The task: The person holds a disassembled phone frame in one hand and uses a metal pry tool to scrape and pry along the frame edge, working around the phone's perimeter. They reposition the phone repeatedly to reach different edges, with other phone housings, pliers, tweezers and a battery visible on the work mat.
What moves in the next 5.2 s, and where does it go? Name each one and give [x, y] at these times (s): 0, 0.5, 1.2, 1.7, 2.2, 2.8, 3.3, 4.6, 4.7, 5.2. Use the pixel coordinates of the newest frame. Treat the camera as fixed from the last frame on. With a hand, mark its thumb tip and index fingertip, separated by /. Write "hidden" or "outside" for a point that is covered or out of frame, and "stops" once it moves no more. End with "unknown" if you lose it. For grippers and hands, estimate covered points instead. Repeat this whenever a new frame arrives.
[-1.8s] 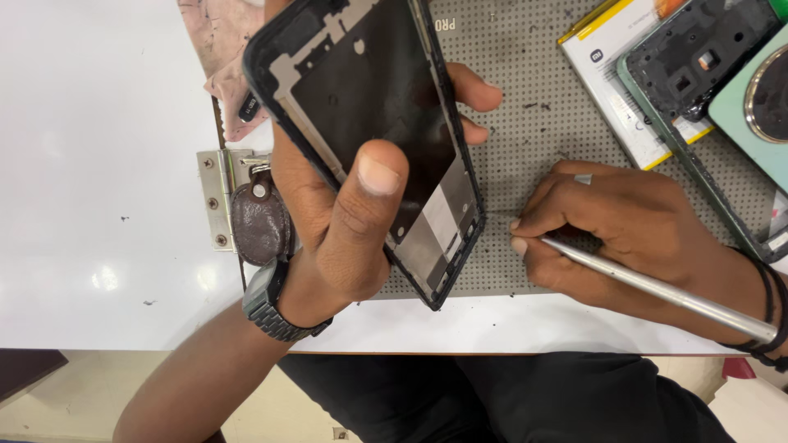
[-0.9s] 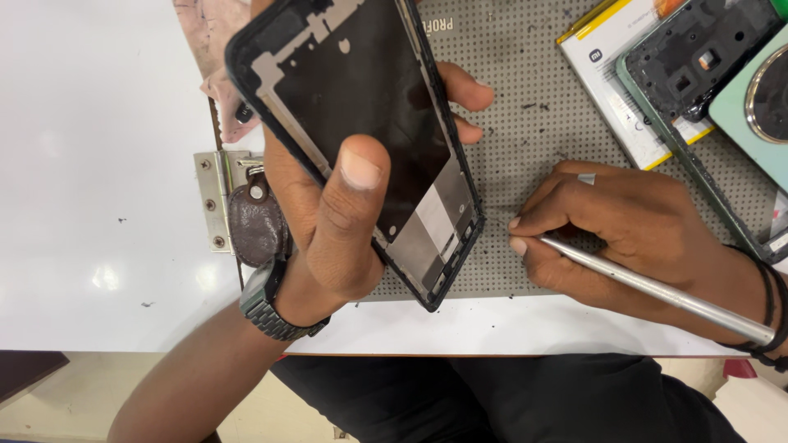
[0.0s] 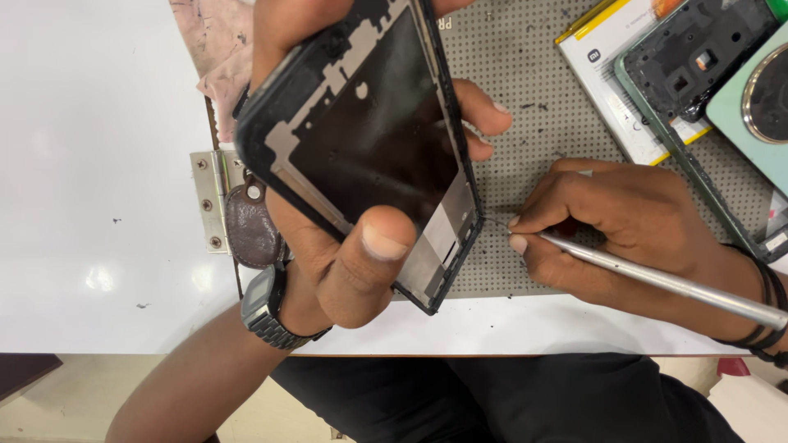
black phone frame: [373, 150] [376, 150] [388, 171] [389, 171] [383, 174] [377, 176] [377, 166] stops
silver metal blade tool: [638, 272] [638, 276] [641, 284] [638, 288] [639, 279] [637, 282] [638, 288] [634, 280] [632, 283] [624, 292]
left hand: [393, 232]/[339, 1] [399, 227]/[366, 10] [427, 274]/[338, 6] [418, 288]/[343, 8] [405, 300]/[337, 13] [402, 290]/outside [406, 266]/[318, 15] [388, 255]/outside [392, 251]/outside [394, 258]/outside
right hand: [516, 245]/[532, 232] [527, 252]/[534, 231] [526, 262]/[531, 241] [530, 254]/[532, 238] [529, 259]/[533, 239] [525, 270]/[525, 246] [525, 265]/[526, 238] [518, 260]/[521, 244] [522, 257]/[526, 238] [513, 266]/[526, 247]

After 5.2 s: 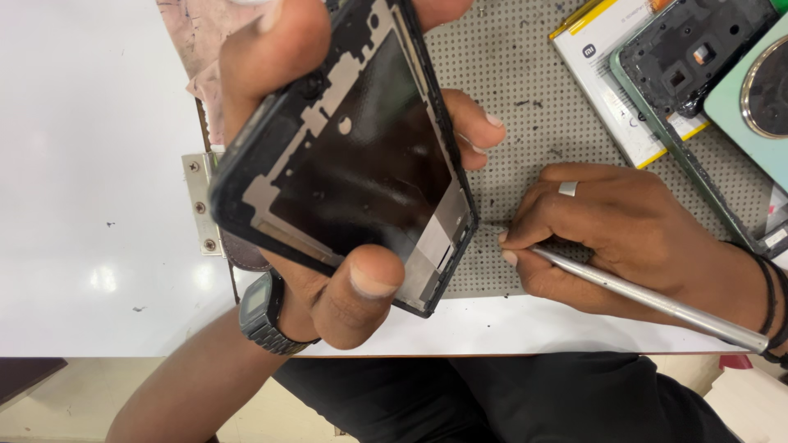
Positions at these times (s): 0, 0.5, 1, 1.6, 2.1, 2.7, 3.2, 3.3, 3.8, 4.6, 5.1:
black phone frame: [363, 171] [362, 171] [359, 170] [357, 176] [364, 184] [366, 198] [357, 203] [339, 214] [374, 259] [447, 319] [392, 305]
silver metal blade tool: [622, 287] [629, 282] [623, 288] [630, 287] [633, 291] [630, 287] [637, 295] [630, 304] [627, 280] [622, 241] [616, 252]
left hand: [388, 266]/outside [390, 265]/outside [381, 279]/outside [395, 251]/outside [388, 241]/[306, 12] [292, 139]/[403, 48] [276, 153]/[405, 64] [239, 175]/[354, 58] unknown
right hand: [510, 262]/[523, 243] [517, 261]/[520, 237] [507, 274]/[515, 251] [517, 264]/[520, 244] [517, 278]/[521, 249] [520, 283]/[513, 259] [526, 262]/[535, 239] [522, 259]/[532, 239] [521, 240]/[539, 209] [541, 192]/[565, 185] [539, 194]/[559, 184]

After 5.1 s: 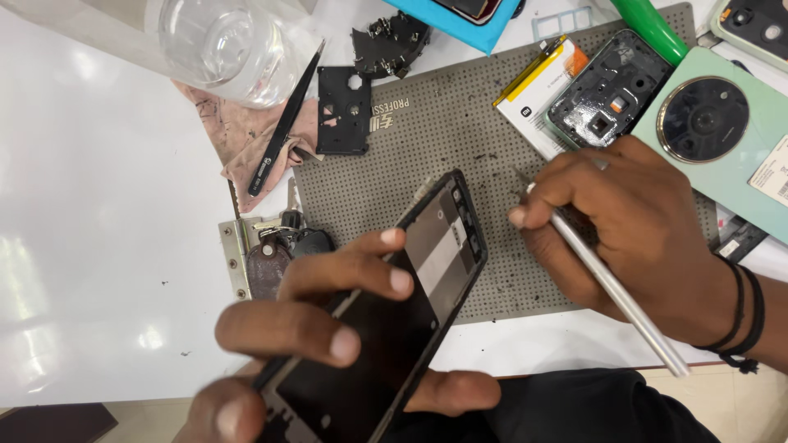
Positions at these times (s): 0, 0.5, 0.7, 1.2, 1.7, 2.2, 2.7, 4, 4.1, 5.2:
black phone frame: [384, 330] [351, 309] [370, 306] [416, 306] [463, 334] [474, 347] [469, 350] [463, 347] stops
silver metal blade tool: [605, 273] [602, 302] [581, 299] [576, 318] [580, 314] [580, 316] [571, 318] [581, 318] stops
left hand: [473, 408]/[305, 376] [443, 363]/[221, 254] [354, 356]/[297, 270] [507, 419]/[476, 399] [462, 389]/[469, 375] [467, 409]/[468, 391] [465, 410]/[461, 389] [463, 401]/[438, 394] [458, 398]/[437, 395] [444, 386]/[426, 393]
right hand: [528, 225]/[541, 215] [514, 260]/[519, 225] [504, 269]/[501, 240] [505, 290]/[489, 259] [523, 306]/[531, 276] [509, 316]/[514, 282] [497, 319]/[507, 293] [498, 312]/[499, 286] [494, 310]/[497, 287] [500, 311]/[503, 285]

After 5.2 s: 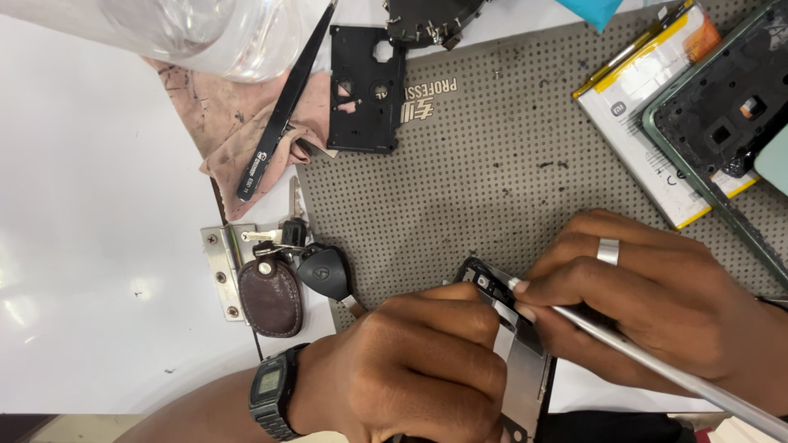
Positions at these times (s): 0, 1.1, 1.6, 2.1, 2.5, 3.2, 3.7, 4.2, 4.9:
black phone frame: [495, 379] [510, 387] [439, 388] [391, 312] [443, 182] [425, 150] [412, 172] [382, 191] [355, 226]
silver metal blade tool: [632, 351] [610, 372] [596, 358] [642, 278] [645, 169] [648, 139] [595, 135] [585, 171] [645, 193]
left hand: [478, 441]/[449, 428] [454, 442]/[448, 425] [467, 408]/[400, 407] [414, 408]/[356, 218] [447, 224]/[438, 19] [406, 133]/outside [399, 186]/[390, 53] [376, 222]/[352, 79] [309, 282]/[340, 59]
right hand: [527, 327]/[536, 301] [523, 377]/[524, 328] [524, 322]/[522, 297] [550, 253]/[565, 231] [553, 152]/[565, 135] [533, 123]/[543, 116] [523, 122]/[514, 107] [514, 167]/[513, 145] [543, 187]/[553, 168]

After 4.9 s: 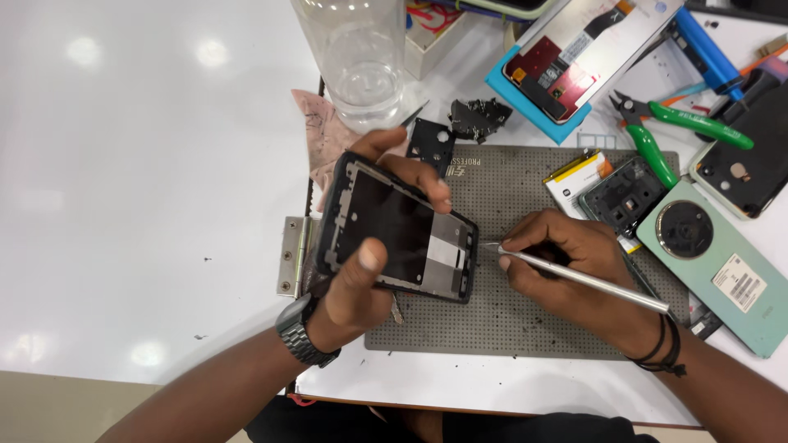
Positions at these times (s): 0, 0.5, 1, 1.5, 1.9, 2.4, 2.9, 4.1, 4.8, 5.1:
silver metal blade tool: [575, 276] [574, 289] [573, 291] [572, 290] [578, 293] [577, 290] [572, 294] [582, 303] stops
left hand: [378, 244]/[399, 139] [367, 241]/[389, 118] [367, 254]/[389, 118] [371, 264]/[390, 118] [372, 266]/[392, 119] [377, 268]/[399, 122] [374, 269]/[400, 118] [347, 252]/[389, 123] [365, 276]/[404, 128] [370, 282]/[403, 130]
right hand: [506, 265]/[513, 251] [504, 270]/[513, 257] [502, 273]/[512, 260] [500, 272]/[511, 261] [503, 272]/[513, 262] [505, 270]/[517, 257] [502, 268]/[516, 256] [511, 278]/[521, 265] stops

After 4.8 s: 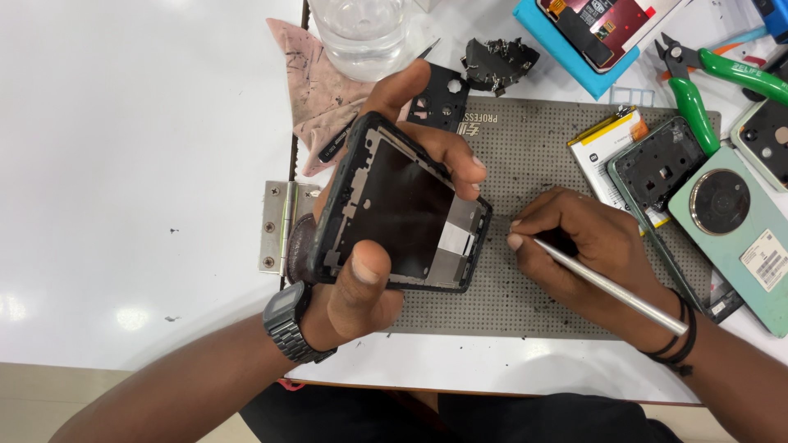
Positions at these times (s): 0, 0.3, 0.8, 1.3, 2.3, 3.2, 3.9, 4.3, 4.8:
left hand: [370, 264]/[409, 75] [376, 270]/[408, 78] [385, 273]/[416, 75] [385, 272]/[410, 79] [379, 268]/[404, 76] [371, 265]/[394, 79] [366, 267]/[392, 81] [372, 271]/[392, 86] [373, 275]/[396, 83]

